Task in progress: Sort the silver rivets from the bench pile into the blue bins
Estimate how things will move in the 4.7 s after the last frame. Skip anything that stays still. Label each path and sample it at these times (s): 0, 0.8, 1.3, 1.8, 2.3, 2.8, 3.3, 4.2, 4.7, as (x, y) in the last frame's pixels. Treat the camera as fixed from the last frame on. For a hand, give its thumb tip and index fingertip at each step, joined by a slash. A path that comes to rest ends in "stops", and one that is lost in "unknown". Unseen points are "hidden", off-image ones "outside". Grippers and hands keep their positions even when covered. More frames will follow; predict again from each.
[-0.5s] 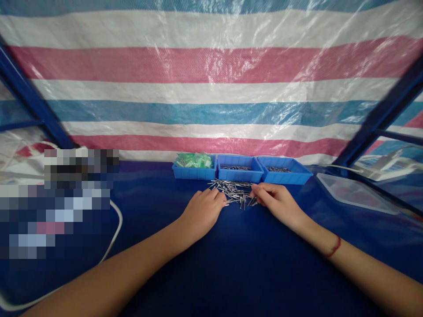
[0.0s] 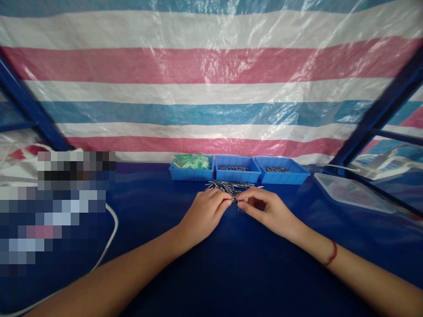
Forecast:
silver rivet: (235, 199) (236, 201) (256, 170) hidden hidden hidden hidden hidden hidden
left hand: (230, 202)/(232, 203) (234, 205)/(233, 205) (231, 205)/(230, 194) (222, 205)/(220, 206) (223, 204)/(225, 201) (224, 205)/(222, 205) (224, 203)/(225, 202) (233, 207)/(234, 209) (234, 205)/(232, 209)
right hand: (239, 204)/(236, 202) (243, 203)/(239, 205) (256, 179)/(253, 183) (267, 170)/(263, 180) (242, 200)/(249, 214) (241, 202)/(247, 216) (240, 202)/(247, 216) (241, 204)/(238, 207) (238, 208)/(234, 212)

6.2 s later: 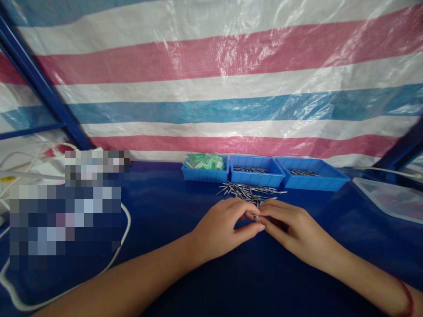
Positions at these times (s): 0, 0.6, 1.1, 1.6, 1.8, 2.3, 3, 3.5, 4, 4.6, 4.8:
silver rivet: (256, 217) (254, 212) (256, 211) (294, 170) hidden hidden hidden hidden hidden hidden hidden
left hand: (261, 226)/(260, 217) (254, 213)/(254, 215) (252, 211)/(254, 212) (246, 208)/(249, 200) (247, 211)/(251, 209) (253, 205)/(251, 207) (261, 202)/(262, 204) (264, 206)/(263, 202) (262, 205)/(262, 197) (259, 211)/(265, 207) (258, 210)/(264, 202)
right hand: (259, 220)/(252, 224) (259, 222)/(256, 228) (263, 215)/(258, 218) (295, 172)/(291, 179) (315, 163)/(305, 171) (274, 194)/(268, 201) (267, 205)/(264, 205) (273, 201)/(269, 205) (265, 206)/(262, 212) (292, 176)/(284, 188) (275, 190)/(277, 207)

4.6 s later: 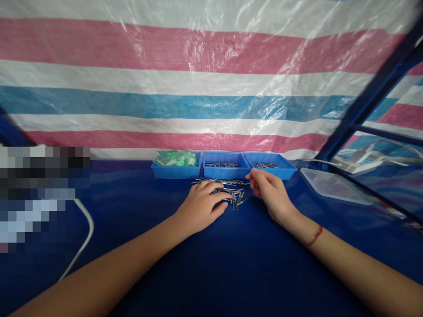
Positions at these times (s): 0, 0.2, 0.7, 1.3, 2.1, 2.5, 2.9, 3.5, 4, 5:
silver rivet: hidden hidden hidden (225, 191) (225, 191) (243, 166) hidden hidden hidden hidden
silver rivet: hidden hidden hidden hidden hidden hidden hidden (223, 197) (226, 194) (226, 186)
left hand: (226, 203)/(232, 199) (225, 202)/(230, 194) (224, 198)/(224, 201) (220, 190)/(223, 193) (224, 194)/(225, 195) (225, 196)/(227, 184) (227, 205)/(231, 205) (220, 195)/(220, 199) (228, 196)/(227, 195) (218, 188)/(221, 192)
right hand: (252, 169)/(247, 180) (238, 182)/(240, 197) (235, 186)/(234, 200) (230, 196)/(230, 197) (232, 194)/(227, 198) (245, 174)/(240, 180) (266, 160)/(254, 170) (228, 200)/(230, 207) (229, 197)/(226, 202) (233, 190)/(229, 190)

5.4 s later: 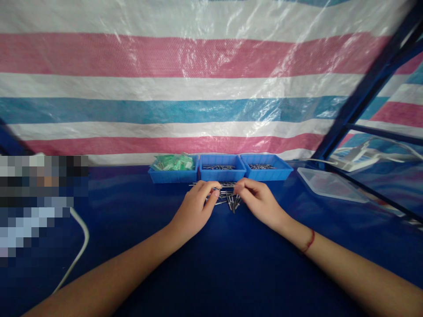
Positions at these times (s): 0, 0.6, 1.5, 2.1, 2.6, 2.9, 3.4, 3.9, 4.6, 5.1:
silver rivet: hidden hidden (223, 193) (224, 195) (255, 168) hidden hidden hidden hidden hidden
silver rivet: hidden hidden hidden hidden hidden (226, 209) (224, 198) (225, 198) (226, 195) hidden
left hand: (217, 192)/(222, 190) (219, 200)/(219, 203) (223, 198)/(224, 198) (221, 197)/(221, 198) (220, 206)/(222, 203) (222, 207)/(222, 209) (221, 200)/(223, 196) (221, 198)/(222, 199) (222, 198)/(224, 198) (230, 217)/(240, 206)
right hand: (236, 187)/(237, 197) (247, 173)/(244, 177) (227, 197)/(224, 197) (228, 197)/(227, 200) (256, 165)/(257, 173) (256, 165)/(250, 178) (227, 204)/(228, 210) (227, 204)/(224, 207) (232, 198)/(230, 204) (271, 156)/(259, 167)

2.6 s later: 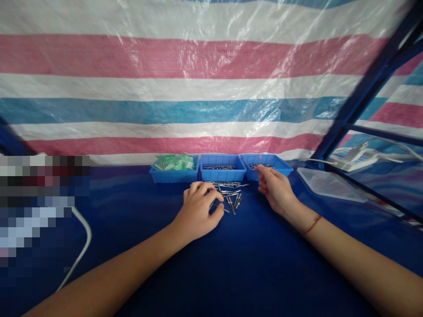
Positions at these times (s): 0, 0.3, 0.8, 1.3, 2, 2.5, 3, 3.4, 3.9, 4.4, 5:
silver rivet: hidden (226, 208) (224, 197) (225, 198) (227, 195) hidden hidden hidden hidden hidden hidden
left hand: (221, 205)/(223, 203) (222, 206)/(222, 208) (222, 199)/(224, 195) (222, 198)/(223, 198) (223, 197)/(224, 198) (230, 216)/(240, 205) (230, 210)/(231, 211) (223, 196)/(225, 198) (224, 198)/(225, 198) (221, 194)/(223, 194) (219, 191)/(221, 195)
right hand: (256, 165)/(257, 172) (256, 165)/(250, 178) (228, 203)/(228, 209) (227, 203)/(225, 207) (232, 197)/(231, 203) (271, 156)/(259, 166) (250, 169)/(241, 181) (223, 209)/(224, 211) (225, 203)/(229, 211) (229, 199)/(229, 201) (233, 194)/(232, 198)

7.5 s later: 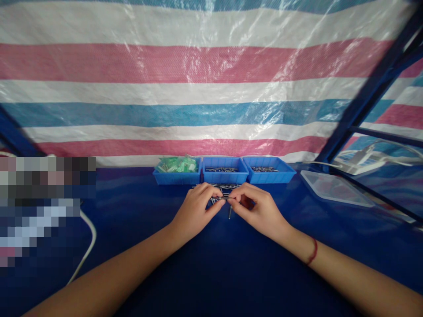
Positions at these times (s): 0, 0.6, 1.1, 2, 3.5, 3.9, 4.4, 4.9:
left hand: (222, 201)/(222, 200) (224, 204)/(221, 193) (231, 218)/(239, 213) (223, 202)/(228, 193) (222, 198)/(222, 200) (223, 199)/(223, 200) (236, 225)/(245, 214) (224, 205)/(225, 208)
right hand: (232, 200)/(231, 203) (229, 198)/(228, 202) (259, 168)/(256, 172) (229, 203)/(226, 206) (230, 199)/(228, 199) (231, 198)/(229, 197) (262, 167)/(263, 162) (245, 189)/(239, 187)

